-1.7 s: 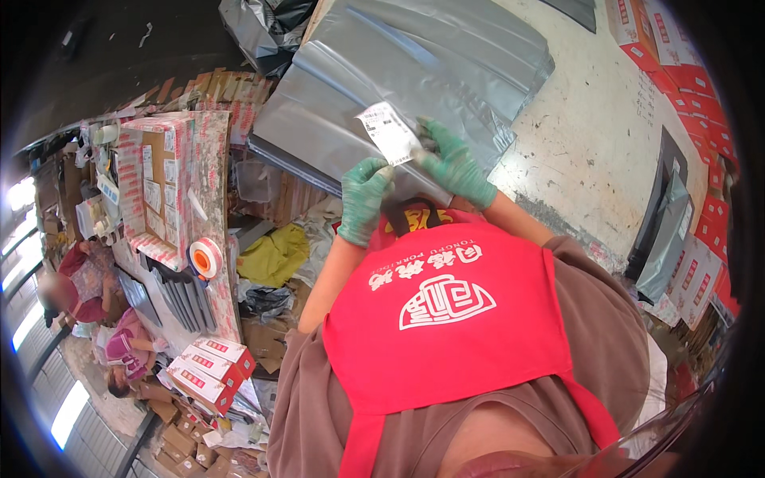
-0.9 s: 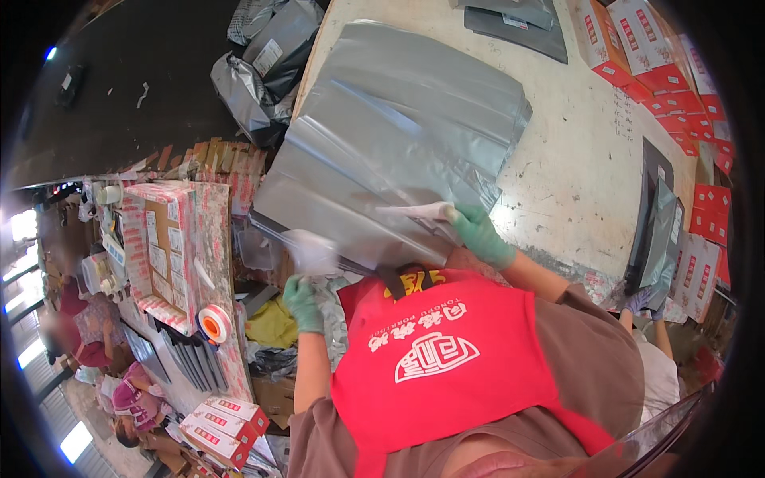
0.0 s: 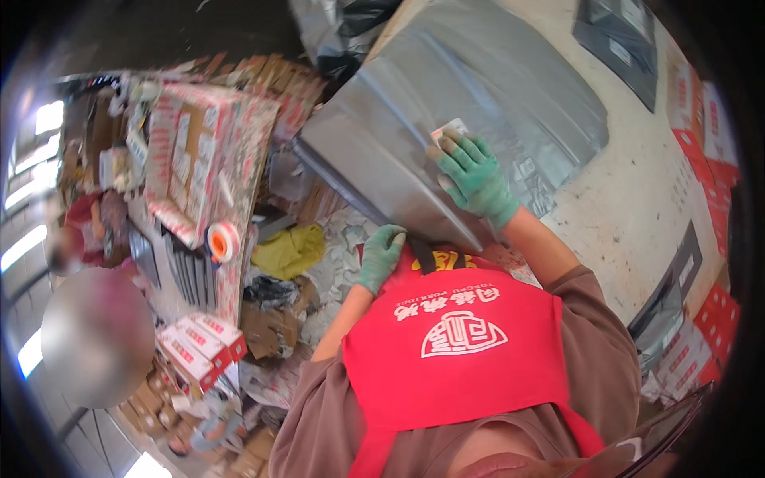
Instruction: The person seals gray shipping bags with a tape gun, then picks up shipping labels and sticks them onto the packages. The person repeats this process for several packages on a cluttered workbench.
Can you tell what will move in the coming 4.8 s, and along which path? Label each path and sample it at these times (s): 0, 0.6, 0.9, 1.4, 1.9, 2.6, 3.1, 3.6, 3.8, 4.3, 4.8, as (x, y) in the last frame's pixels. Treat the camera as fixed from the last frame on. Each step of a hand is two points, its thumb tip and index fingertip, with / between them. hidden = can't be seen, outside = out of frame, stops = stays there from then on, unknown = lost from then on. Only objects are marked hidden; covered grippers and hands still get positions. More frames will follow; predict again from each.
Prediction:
bundle of gray shipping bags: (448, 131) (445, 138) (461, 127) (488, 120) (488, 120) (473, 122) (477, 127) (471, 147) (463, 151) (397, 159) (397, 156)
left hand: (401, 236)/(401, 232) (422, 196)/(422, 199) (381, 211)/(371, 202) (427, 238)/(428, 226) (378, 230)/(378, 224) (457, 157)/(449, 160) (439, 177)/(427, 166) (401, 208)/(408, 201) (370, 219)/(382, 207) (357, 214)/(365, 207) (387, 186)/(397, 179)
right hand: (444, 174)/(437, 146) (425, 218)/(427, 202) (512, 153)/(509, 142) (419, 218)/(423, 206) (423, 180)/(428, 175) (572, 174)/(557, 165) (516, 189)/(521, 168) (497, 236)/(493, 222) (546, 191)/(521, 184) (490, 204)/(483, 180) (478, 182)/(476, 150)

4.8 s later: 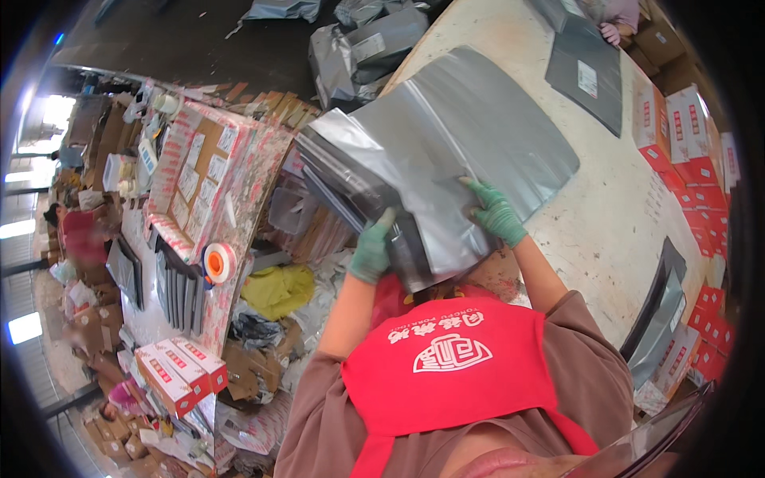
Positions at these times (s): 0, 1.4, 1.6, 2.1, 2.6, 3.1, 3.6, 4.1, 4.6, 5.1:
white shipping label: hidden (461, 152) (459, 154) (454, 158) (412, 156) (276, 171) (192, 215) (198, 224) (159, 257) hidden
bundle of gray shipping bags: (400, 179) (427, 176) (428, 178) (432, 161) (397, 149) (246, 143) (184, 211) (201, 227) (162, 266) (185, 232)
left hand: (388, 210)/(397, 206) (386, 217)/(389, 218) (401, 216)/(399, 212) (417, 201)/(432, 196) (397, 194)/(422, 182) (258, 206)/(259, 198) (191, 240)/(195, 239) (200, 253)/(200, 248) (160, 276)/(158, 278) (189, 243)/(187, 246)
right hand: (468, 211)/(465, 183) (497, 178)/(479, 180) (494, 181)/(477, 185) (488, 195)/(470, 193) (452, 195)/(445, 196) (302, 207)/(301, 203) (228, 240)/(223, 231) (248, 230)/(242, 221) (304, 242)/(306, 237) (315, 257)/(319, 250)

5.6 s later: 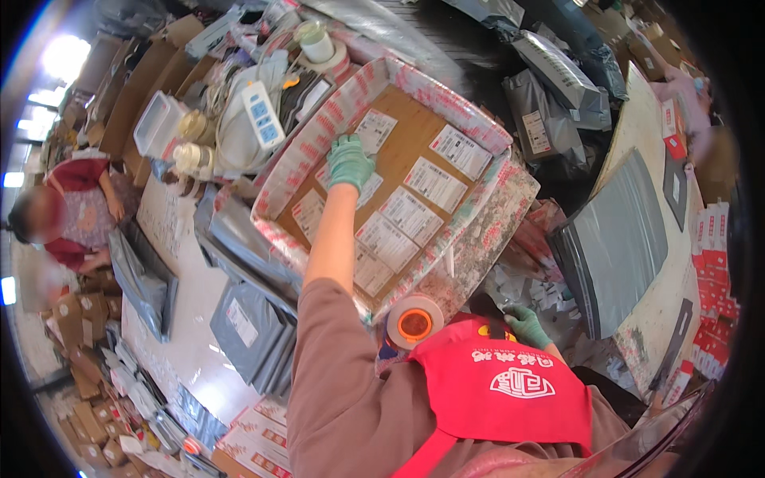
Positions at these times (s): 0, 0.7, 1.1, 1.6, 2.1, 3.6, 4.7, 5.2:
stack of flat gray shipping bags: (612, 245) (612, 245) (612, 245) (612, 245) (612, 245) (624, 249) (633, 250) (633, 250)
bunch of white shipping labels: (362, 188) (362, 188) (354, 187) (352, 175) (535, 265) hidden (564, 319) (573, 311)
white shipping label: (374, 130) (409, 109) stops
left hand: (369, 160)/(349, 139) (414, 119)/(408, 121) (346, 182)/(321, 161) (347, 177)/(338, 164) (517, 243)/(513, 209) (568, 248)/(565, 245) (535, 312)/(534, 301) (541, 302)/(538, 291)
right hand: (505, 319)/(503, 311) (504, 322)/(503, 314) (503, 325)/(501, 316) (511, 297)/(507, 290) (517, 263)/(512, 252) (594, 314)/(602, 307) (590, 294)/(588, 286) (589, 288)/(585, 285)

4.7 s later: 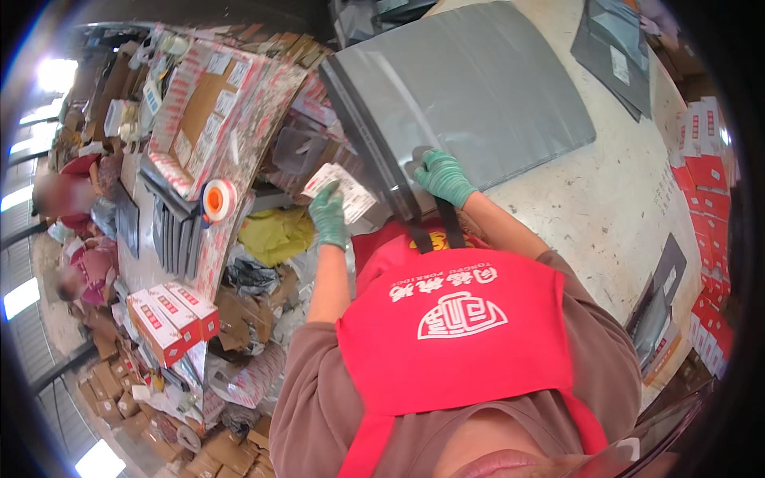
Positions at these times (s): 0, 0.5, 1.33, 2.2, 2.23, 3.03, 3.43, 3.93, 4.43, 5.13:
bunch of white shipping labels: (339, 192) (333, 182) (452, 152) (421, 158) (422, 158) (419, 156) (409, 172) (391, 174) (414, 194) (371, 161)
white shipping label: hidden hidden hidden hidden hidden hidden hidden (434, 143) (433, 143) (420, 161)
left hand: (337, 193)/(336, 182) (332, 180)/(328, 169) (450, 159)/(458, 152) (421, 164)/(411, 127) (422, 164)/(411, 125) (417, 166)/(420, 149) (403, 170)/(423, 160) (386, 170)/(391, 145) (417, 177)/(423, 176) (379, 178)/(379, 175)
right hand: (417, 172)/(421, 165) (416, 165)/(413, 163) (479, 182)/(488, 178) (452, 170)/(459, 167) (442, 172)/(448, 172) (435, 165)/(427, 163) (438, 159)/(421, 165) (449, 158)/(442, 155) (448, 158)/(443, 152) (450, 155)/(431, 166)

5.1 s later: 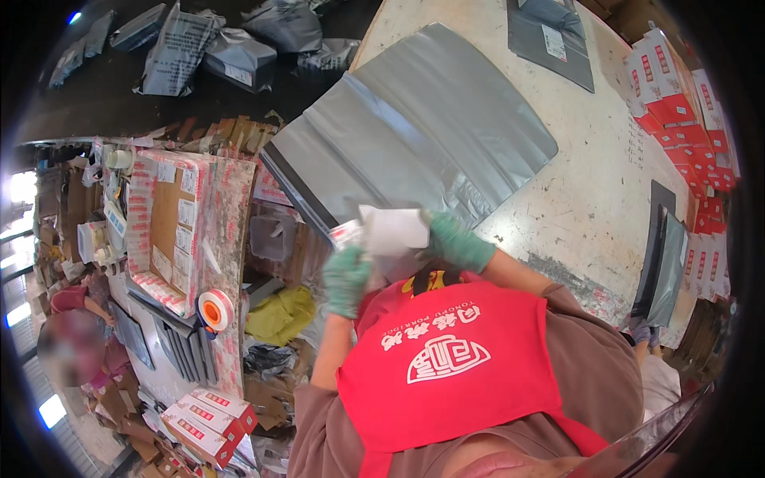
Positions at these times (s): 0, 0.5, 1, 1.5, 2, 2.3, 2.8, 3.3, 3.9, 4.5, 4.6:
bunch of white shipping labels: (349, 237) (330, 284) (341, 284) (330, 280) (328, 275) (329, 273) (368, 227) (403, 216) (404, 222) (400, 223) (389, 224)
white shipping label: (397, 227) (383, 175) (390, 184) (393, 178) (394, 183) (394, 183) hidden hidden hidden hidden hidden
white label backing paper: (380, 234) (314, 259) (325, 259) (305, 252) hidden hidden hidden hidden hidden hidden hidden
gray shipping bag: (412, 143) (412, 143) (412, 143) (412, 143) (412, 143) (409, 160) (415, 139) (458, 119) (450, 131) stops
left hand: (363, 255)/(361, 251) (314, 277)/(314, 262) (327, 277)/(326, 265) (325, 282)/(320, 275) (324, 278)/(318, 269) (324, 276)/(318, 268) (360, 232)/(359, 220) (401, 222)/(406, 213) (398, 226)/(384, 199) (402, 225)/(399, 205) (390, 222)/(386, 205)
right hand: (424, 212)/(408, 227) (398, 199)/(388, 182) (413, 213)/(399, 195) (384, 216)/(376, 189) (365, 243)/(364, 223) (360, 235)/(361, 221) (440, 167)/(435, 168) (455, 199)/(455, 168) (422, 216)/(416, 212) (424, 214)/(413, 207) (428, 200)/(416, 197)

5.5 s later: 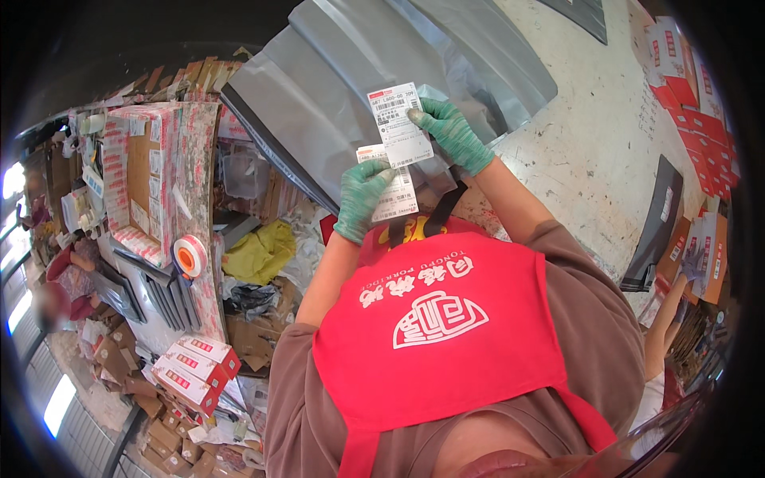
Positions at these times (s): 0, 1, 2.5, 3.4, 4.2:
bunch of white shipping labels: (388, 185) (364, 160) (286, 217) (287, 210) (290, 206)
white shipping label: (400, 124) (391, 164) (407, 74) stops
left hand: (392, 173)/(395, 169) (389, 175)/(392, 168) (283, 219)/(275, 210) (284, 214)/(275, 202) (286, 207)/(279, 197)
right hand: (411, 113)/(401, 112) (398, 166)/(380, 156) (328, 174)/(329, 163) (321, 174)/(327, 171) (328, 141)/(331, 144)

